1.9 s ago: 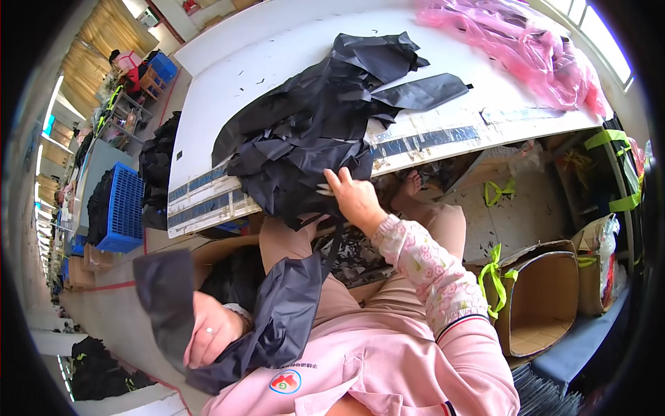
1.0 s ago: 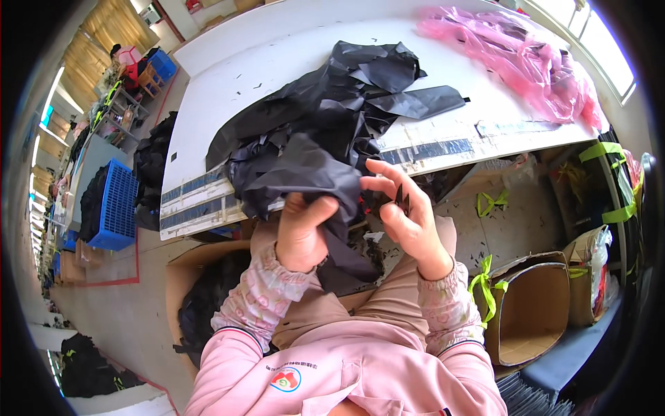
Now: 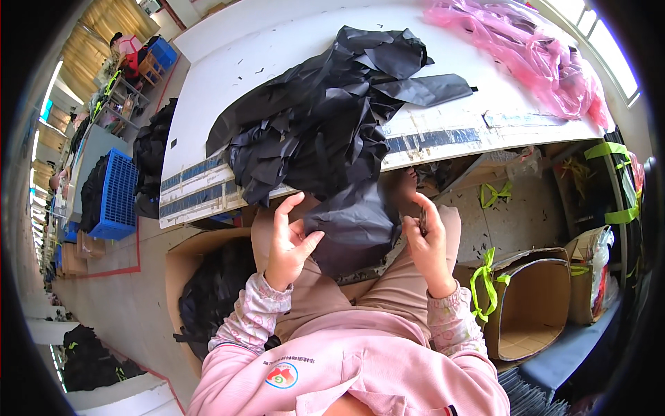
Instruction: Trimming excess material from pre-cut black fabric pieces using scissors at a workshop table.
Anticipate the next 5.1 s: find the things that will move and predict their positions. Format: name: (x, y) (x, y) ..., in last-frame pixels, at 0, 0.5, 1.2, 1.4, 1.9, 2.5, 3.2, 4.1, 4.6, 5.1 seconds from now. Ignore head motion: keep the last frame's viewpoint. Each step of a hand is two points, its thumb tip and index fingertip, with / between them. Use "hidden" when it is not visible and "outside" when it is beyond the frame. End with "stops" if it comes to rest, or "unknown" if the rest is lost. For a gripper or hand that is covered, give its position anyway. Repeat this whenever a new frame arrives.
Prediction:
small thread scissors: (423, 223) (365, 250) (376, 257) (380, 258) (382, 241) (362, 251) (352, 257) (361, 260) (360, 269) (366, 272)
black fabric piece: (351, 229) (342, 256) (342, 270) (344, 271) (346, 277) (338, 251) (335, 245) (343, 265) (346, 268) (347, 270)
left hand: (321, 236)/(303, 197) (335, 248)/(338, 236) (336, 249)/(338, 239) (342, 260)/(345, 249) (348, 275)/(350, 268) (338, 253)/(334, 248) (341, 260)/(338, 256) (342, 266)/(344, 258) (342, 280)/(345, 274) (341, 285)/(343, 280)
right hand: (407, 223)/(410, 196) (347, 250)/(352, 232) (356, 259)/(362, 254) (358, 258)/(366, 255) (359, 257)/(360, 250) (356, 264)/(360, 266) (344, 269)/(358, 269) (354, 274)/(368, 274) (358, 283)/(379, 274) (364, 288)/(381, 281)

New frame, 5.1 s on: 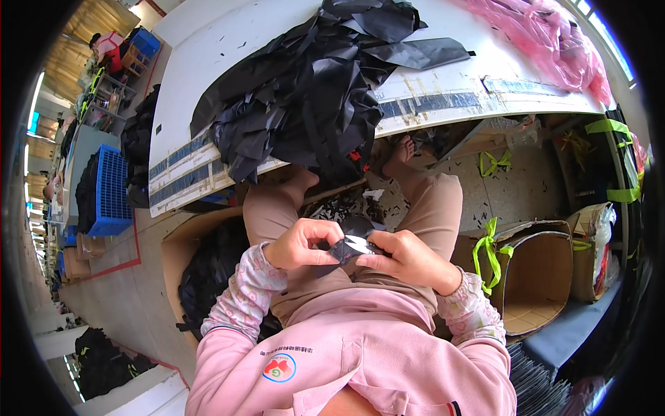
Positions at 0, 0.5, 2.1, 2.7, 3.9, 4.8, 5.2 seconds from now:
small thread scissors: (363, 246) (362, 259) (360, 261) (355, 266) (359, 236) (371, 230) (386, 158)
black fabric piece: (343, 245) (338, 265) (343, 274) (344, 277) (344, 233) (340, 236) (252, 259)
left hand: (337, 262)/(339, 256) (330, 270)/(333, 266) (331, 275)/(335, 275) (336, 279)/(342, 278) (346, 242)/(344, 235) (337, 248)/(327, 243) (235, 292)/(229, 289)
right hand: (361, 265)/(380, 256) (363, 278)/(380, 262) (365, 281)/(373, 261) (359, 285)/(364, 265) (358, 255)/(374, 238) (366, 245)/(383, 234) (375, 160)/(386, 157)

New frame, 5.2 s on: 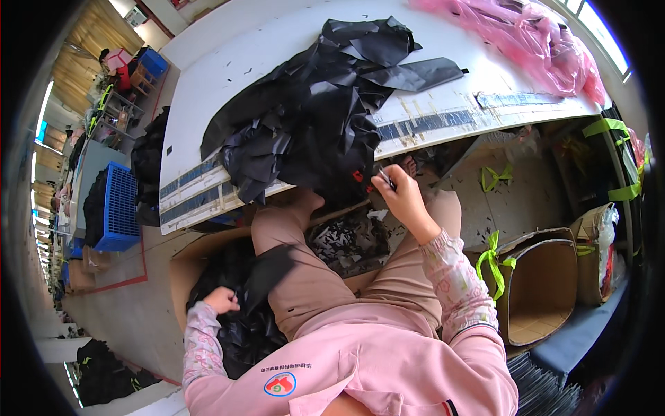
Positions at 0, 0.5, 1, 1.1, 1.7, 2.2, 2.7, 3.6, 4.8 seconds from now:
small thread scissors: (387, 179) (354, 84) hidden (569, 66) (465, 199) (389, 226) (401, 221) (373, 246) (378, 251)
black fabric piece: hidden (327, 113) (412, 24) (490, 98) (376, 231) (344, 218) (337, 185) (342, 221) (347, 263)
left hand: (243, 309)/(237, 306) (256, 283)/(251, 282) (325, 186)/(336, 176) (316, 182)/(332, 174) (343, 256)/(352, 254) (286, 232)/(339, 229) (305, 217)/(303, 204) (340, 244)/(320, 211) (339, 246)/(342, 240)
right hand: (376, 181)/(387, 178) (346, 93)/(358, 94) (522, 2)/outside (578, 111)/(574, 72) (440, 203)/(449, 184) (362, 230)/(368, 218) (383, 217)/(383, 227) (359, 245)/(355, 220) (356, 257)/(360, 251)

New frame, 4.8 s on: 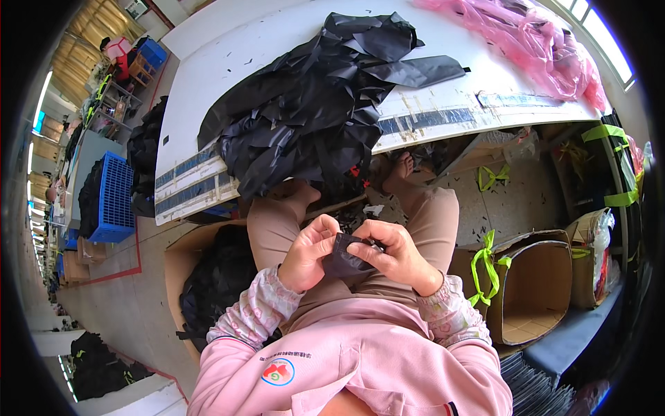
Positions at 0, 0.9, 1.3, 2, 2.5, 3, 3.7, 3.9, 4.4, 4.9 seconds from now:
small thread scissors: (376, 245) (374, 223) (361, 236) (350, 244) (353, 244) (350, 246) (356, 240) (356, 246) (362, 254) (363, 256)
black fabric piece: (344, 257) (348, 257) (336, 223) (337, 219) (339, 220) (339, 218) (342, 221) (345, 233) (347, 248) (349, 251)
left hand: (336, 240)/(339, 234) (344, 254)/(346, 246) (333, 239)/(329, 230) (338, 245)/(336, 239) (339, 250)/(338, 242) (337, 245)/(334, 239) (337, 249)/(338, 242) (334, 248)/(336, 242) (336, 259)/(341, 252) (337, 268)/(342, 261)
right hand: (353, 251)/(358, 245) (351, 240)/(352, 223) (356, 250)/(362, 253) (341, 257)/(357, 256) (344, 256)/(359, 257) (340, 261)/(360, 261) (348, 255)/(360, 259) (350, 258)/(366, 265) (357, 269)/(377, 260) (360, 272)/(379, 265)

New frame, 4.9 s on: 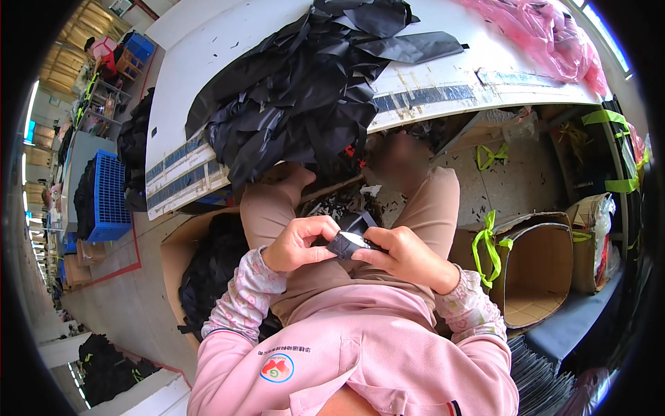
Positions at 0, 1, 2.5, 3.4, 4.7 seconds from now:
small thread scissors: (361, 242) (352, 265) (353, 232) (361, 120) hidden
black fabric piece: (346, 237) (339, 282) (342, 229) (227, 265) hidden
left hand: (334, 255)/(339, 248) (328, 275)/(329, 274) (338, 235)/(342, 228) (247, 309)/(236, 303) (287, 108)/(301, 102)
right hand: (358, 260)/(378, 252) (356, 282)/(365, 264) (351, 248)/(371, 238) (349, 121)/(357, 122) unknown

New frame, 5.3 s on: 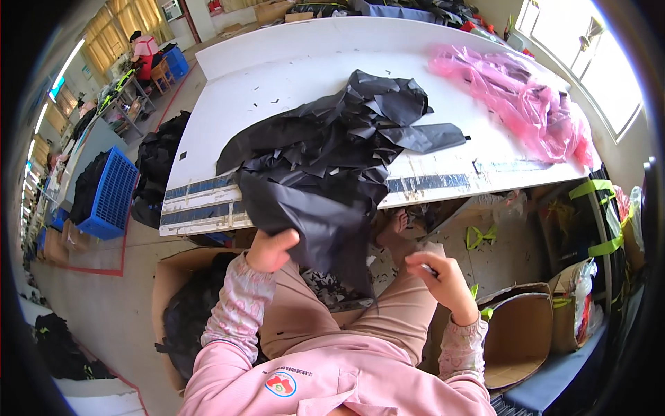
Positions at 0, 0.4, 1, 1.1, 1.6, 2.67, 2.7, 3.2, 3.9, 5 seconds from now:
small thread scissors: (430, 271) (427, 269) (421, 265) (420, 267) (406, 282) (383, 283) (383, 283) (385, 279) (375, 275) (351, 283)
black fabric piece: (315, 227) (327, 277) (356, 263) (358, 271) (366, 262) (352, 284) (354, 281) (354, 296) (354, 296) (344, 256)
left hand: (295, 233)/(302, 210) (342, 287)/(349, 265) (327, 265)/(332, 248) (331, 267)/(336, 253) (342, 274)/(340, 260) (342, 276)/(344, 268) (343, 277)/(346, 270) (348, 291)/(352, 280) (350, 292)/(351, 286) (335, 274)/(335, 266)
right hand: (411, 278)/(407, 266) (350, 280)/(349, 254) (395, 266)/(402, 259) (394, 267)/(402, 260) (390, 272)/(399, 255) (362, 284)/(369, 278) (362, 285)/(368, 279) (362, 282)/(369, 282) (356, 281)/(362, 266) (342, 295)/(355, 299)

